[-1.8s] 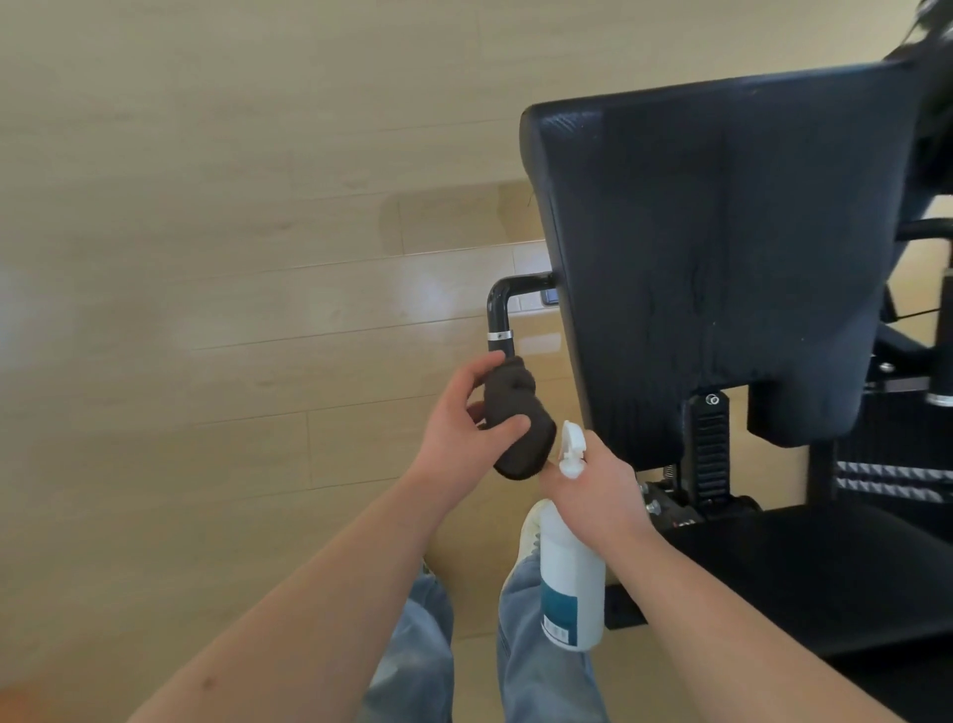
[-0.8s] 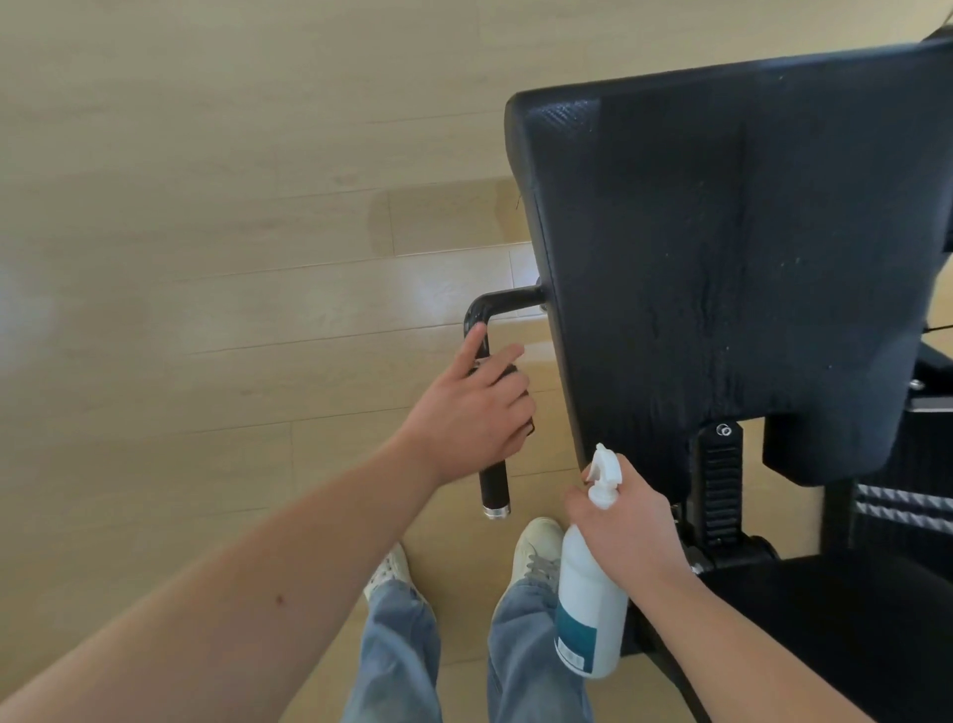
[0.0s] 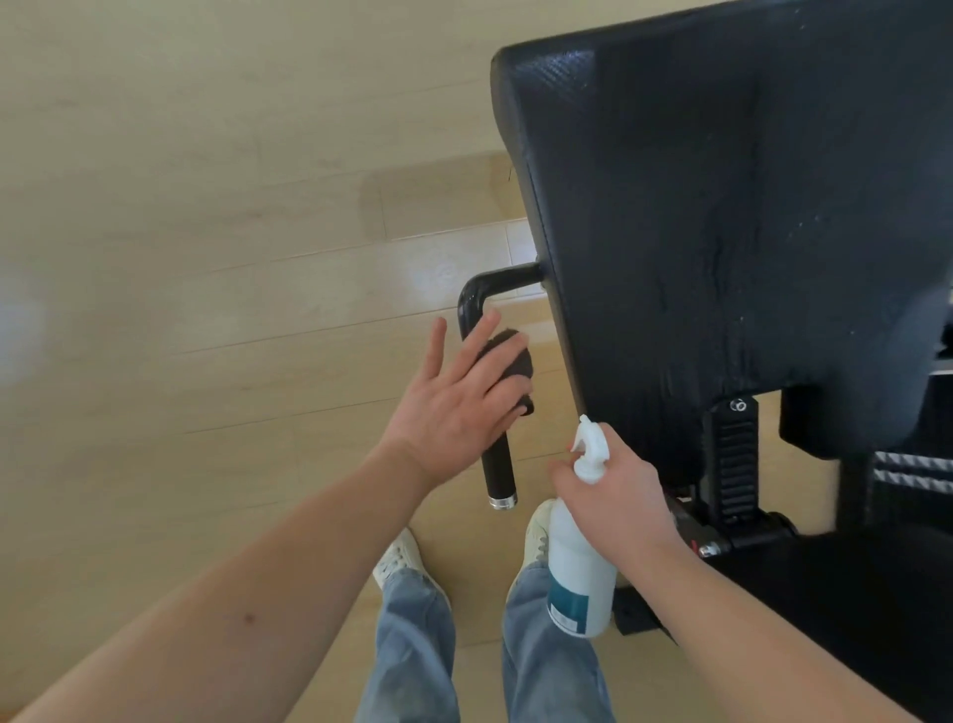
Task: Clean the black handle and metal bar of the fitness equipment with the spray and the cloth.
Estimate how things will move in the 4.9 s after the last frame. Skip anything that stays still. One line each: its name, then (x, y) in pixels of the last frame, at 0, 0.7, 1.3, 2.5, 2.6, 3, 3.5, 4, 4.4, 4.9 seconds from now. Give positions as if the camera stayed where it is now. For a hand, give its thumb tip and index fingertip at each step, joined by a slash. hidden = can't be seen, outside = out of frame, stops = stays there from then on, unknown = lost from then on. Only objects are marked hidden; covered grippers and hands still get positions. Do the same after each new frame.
dark gray cloth: (508, 365) (499, 444) (471, 355) (458, 466) (443, 451) (450, 426) (504, 402) (542, 509) (531, 402) (470, 419)
white spray bottle with teal label: (582, 544) (585, 555) (580, 551) (599, 576) (603, 578) (605, 570) (613, 560) (633, 579) (661, 596) outside
left hand: (510, 402)/(510, 385) (498, 490)/(507, 447) (491, 374)/(475, 336) (484, 483)/(445, 442) (454, 454)/(422, 426) (465, 448)/(451, 386) (499, 428)/(496, 388) (540, 507)/(540, 480) (522, 409)/(517, 374) (443, 406)/(432, 357)
right hand: (555, 457)/(574, 454) (559, 466)/(581, 460) (557, 465)/(576, 445) (577, 483)/(597, 469) (580, 485)/(601, 472) (586, 482)/(606, 465) (594, 476)/(615, 453) (604, 486)/(624, 462) (627, 486)/(660, 455) (732, 491)/(801, 486)

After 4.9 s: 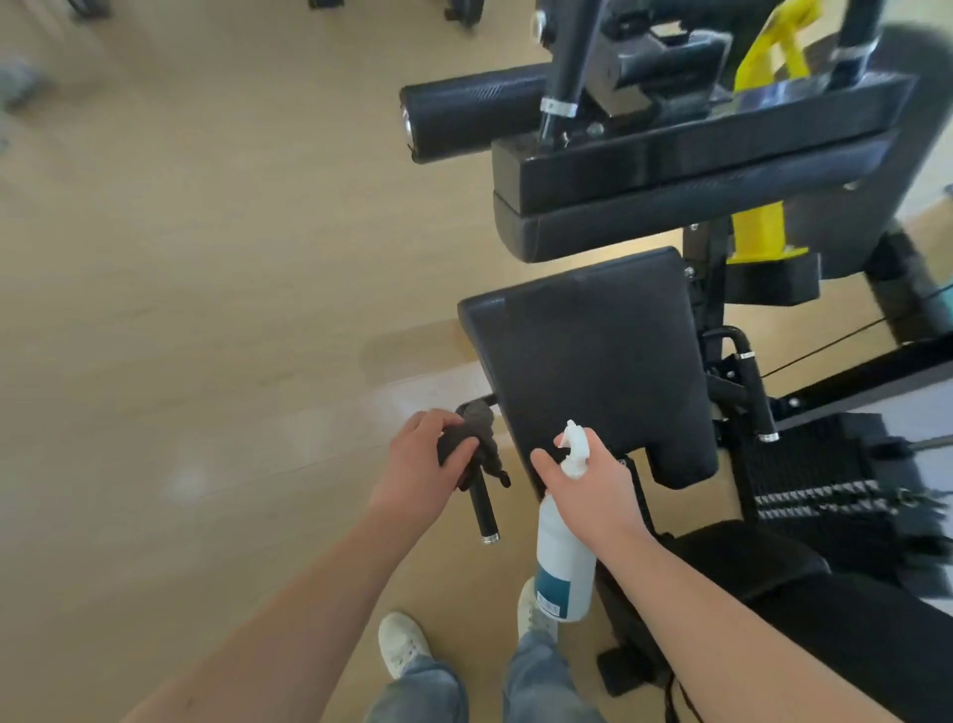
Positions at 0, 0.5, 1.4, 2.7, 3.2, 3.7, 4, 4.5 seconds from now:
dark gray cloth: (474, 443) (464, 397) (533, 328) (507, 49) (539, 26) (561, 38) (572, 41) outside
white spray bottle with teal label: (566, 535) (561, 504) (664, 360) (626, 211) (639, 223) (628, 222) (627, 228) (637, 231)
left hand: (466, 439)/(460, 427) (462, 392)/(449, 385) (513, 285)/(525, 288) outside (536, 26)/outside (583, 47)/outside (607, 42)/outside outside
right hand: (541, 448)/(561, 447) (536, 404)/(563, 386) (602, 267)/(618, 261) (601, 83)/(630, 121) (608, 101)/(634, 135) (596, 106)/(617, 132) (591, 115)/(613, 137) (608, 114)/(626, 134)

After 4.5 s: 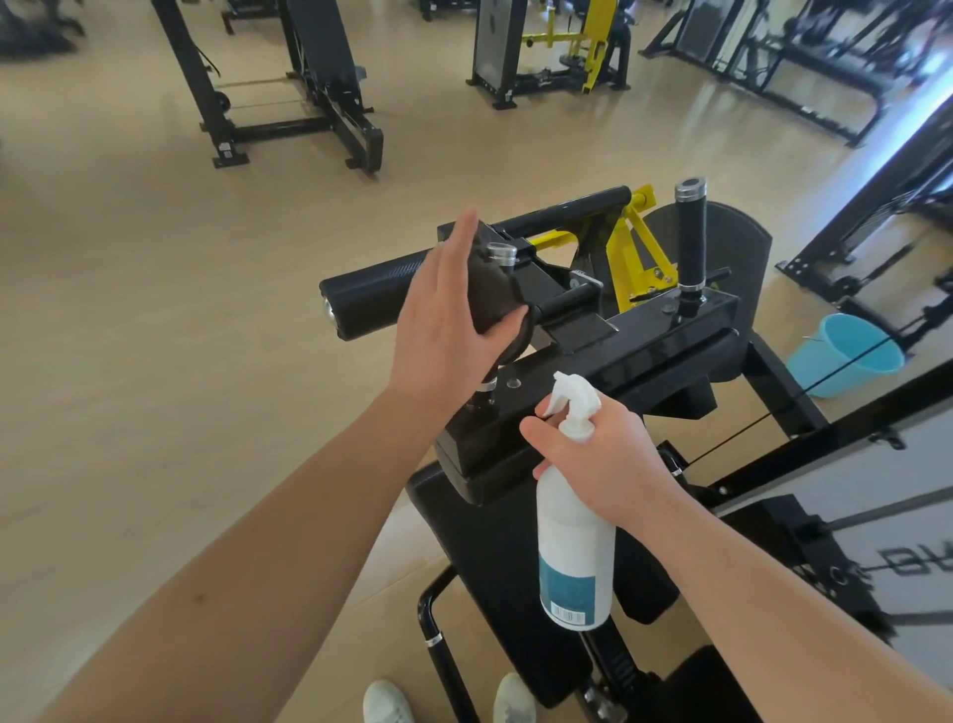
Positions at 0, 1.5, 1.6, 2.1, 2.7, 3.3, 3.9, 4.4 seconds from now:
dark gray cloth: (493, 298) (504, 292) (495, 340) (492, 332) (484, 369) (494, 376) (432, 326) (454, 341)
white spray bottle with teal label: (575, 519) (588, 501) (587, 508) (583, 491) (572, 504) (599, 476) (522, 459) (514, 473)
left hand: (517, 314)/(459, 214) (520, 304)/(531, 287) (513, 348)/(525, 332) (512, 348)/(509, 236) (509, 325)/(454, 248) (520, 348)/(473, 293) (443, 314)/(434, 247) (439, 315)/(472, 250)
right hand: (528, 414)/(545, 422) (556, 396)/(570, 400) (550, 405)/(565, 409) (545, 390)/(557, 391) (534, 404)/(546, 403) (549, 380)/(557, 376) (518, 357)/(528, 363) (514, 367)/(525, 369)

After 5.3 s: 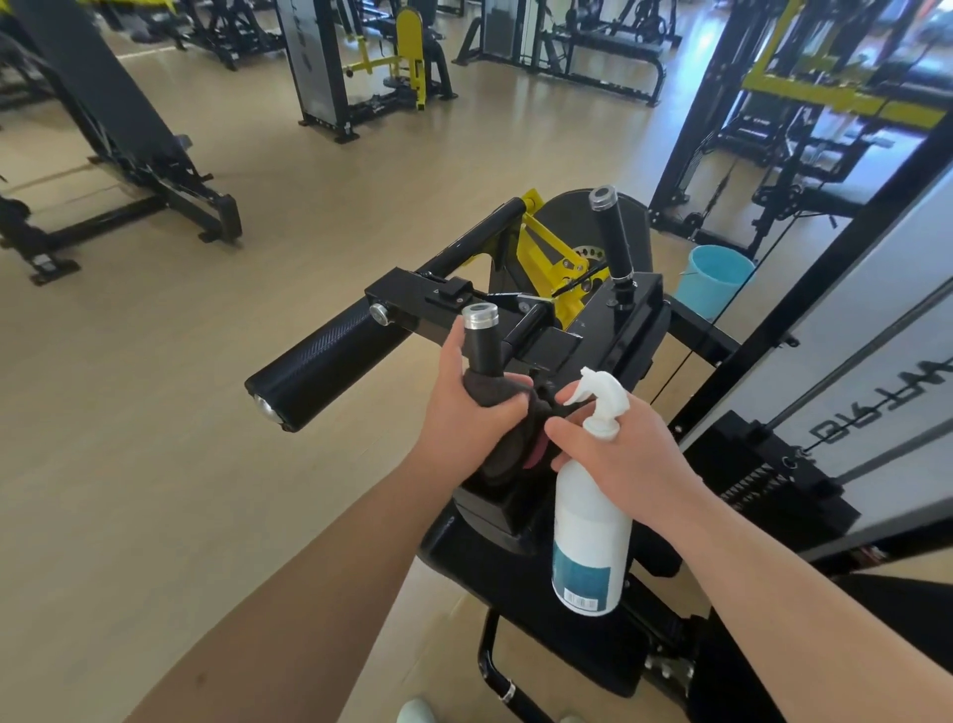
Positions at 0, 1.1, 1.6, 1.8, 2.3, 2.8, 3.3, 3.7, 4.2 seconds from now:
dark gray cloth: (506, 425) (512, 399) (507, 446) (474, 433) (596, 410) (729, 377) (697, 342) (634, 312) (586, 300)
white spray bottle with teal label: (593, 508) (593, 512) (578, 523) (589, 516) (651, 502) (787, 423) (749, 361) (712, 337) (701, 324)
left hand: (527, 392)/(486, 322) (522, 359)/(461, 281) (522, 404)/(487, 350) (481, 398)/(433, 332) (624, 414)/(594, 314) (756, 357)/(683, 299) (697, 313)/(674, 330) (633, 266)/(619, 291) (574, 219)/(563, 249)
right hand: (552, 418)/(561, 417) (553, 418)/(561, 411) (540, 426)/(548, 416) (552, 422)/(563, 409) (628, 404)/(632, 392) (754, 340)/(762, 336) (722, 294)/(723, 279) (671, 282)/(668, 272) (651, 261)/(668, 262)

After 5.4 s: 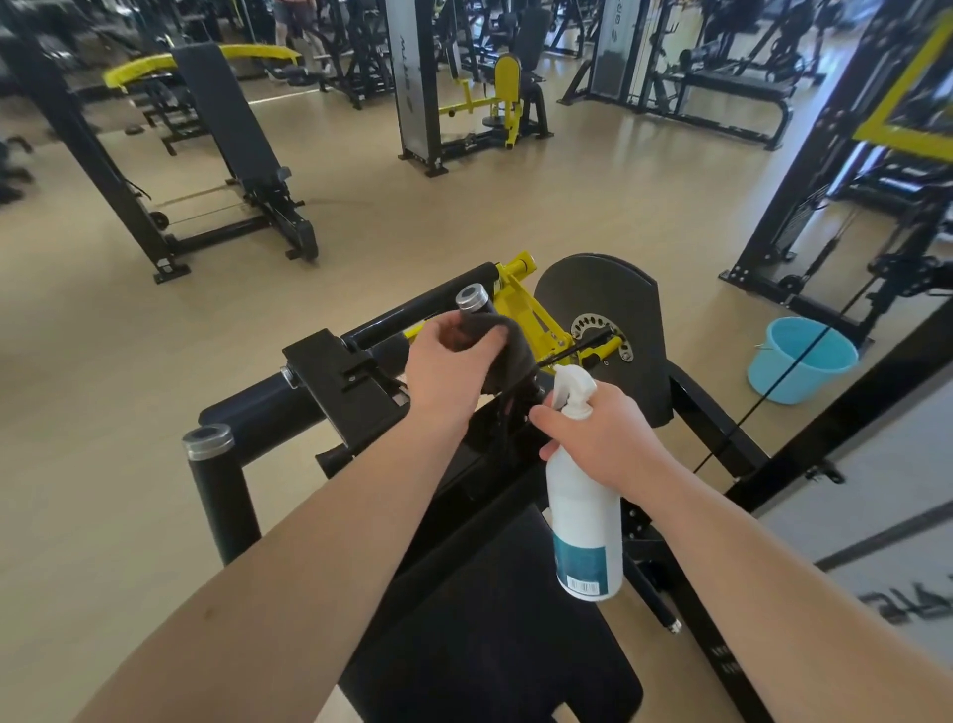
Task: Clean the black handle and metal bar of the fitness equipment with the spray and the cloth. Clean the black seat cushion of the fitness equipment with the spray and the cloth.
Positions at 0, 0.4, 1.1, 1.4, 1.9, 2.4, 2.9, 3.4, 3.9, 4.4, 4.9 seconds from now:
dark gray cloth: (499, 352) (529, 373) (507, 308) (549, 367) (533, 379) (517, 403) (572, 531) (543, 665) outside outside outside
white spray bottle with teal label: (584, 496) (599, 506) (602, 504) (594, 512) (597, 506) (588, 529) (633, 637) outside outside outside outside
left hand: (501, 325)/(468, 310) (529, 354)/(504, 345) (505, 305)/(490, 295) (546, 360)/(530, 356) (537, 361)/(515, 357) (528, 417)/(520, 391) (545, 525)/(579, 505) (530, 645)/(558, 624) (533, 707)/(551, 699) outside/(530, 713) outside/(506, 700)
right hand: (533, 400)/(550, 407) (553, 412)/(568, 418) (563, 414)/(577, 424) (552, 423)/(562, 429) (555, 419)/(564, 414) (549, 438)/(558, 424) (604, 521)/(615, 515) (557, 694)/(577, 666) outside outside outside

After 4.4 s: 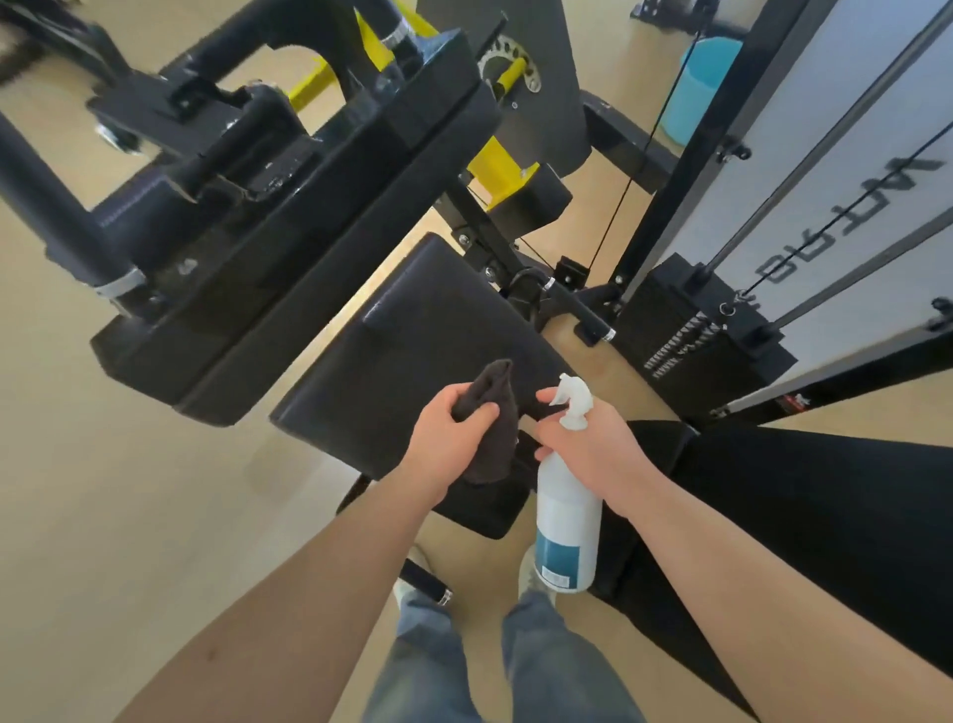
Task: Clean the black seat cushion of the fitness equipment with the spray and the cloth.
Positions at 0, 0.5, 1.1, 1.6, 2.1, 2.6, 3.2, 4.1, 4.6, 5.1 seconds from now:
dark gray cloth: (490, 420) (475, 439) (443, 468) (368, 457) (314, 468) (354, 441) (404, 386) (456, 364) (444, 392) (391, 432)
white spray bottle with teal label: (569, 496) (548, 505) (523, 520) (441, 483) (379, 479) (427, 443) (462, 381) (531, 387) (517, 423) (475, 461)
left hand: (491, 394)/(484, 383) (471, 418)/(466, 396) (447, 456)/(432, 433) (364, 446)/(351, 428) (302, 461)/(289, 442) (348, 431)/(335, 414) (396, 376)/(384, 361) (452, 353)/(443, 335) (440, 381)/(431, 363) (384, 424)/(373, 406)
right hand: (533, 420)/(541, 397) (516, 442)/(528, 435) (482, 452)/(502, 434) (387, 443)/(396, 427) (324, 441)/(335, 437) (384, 398)/(394, 402) (419, 336)/(430, 341) (503, 332)/(516, 337) (475, 375)/(490, 379) (428, 415)/(444, 422)

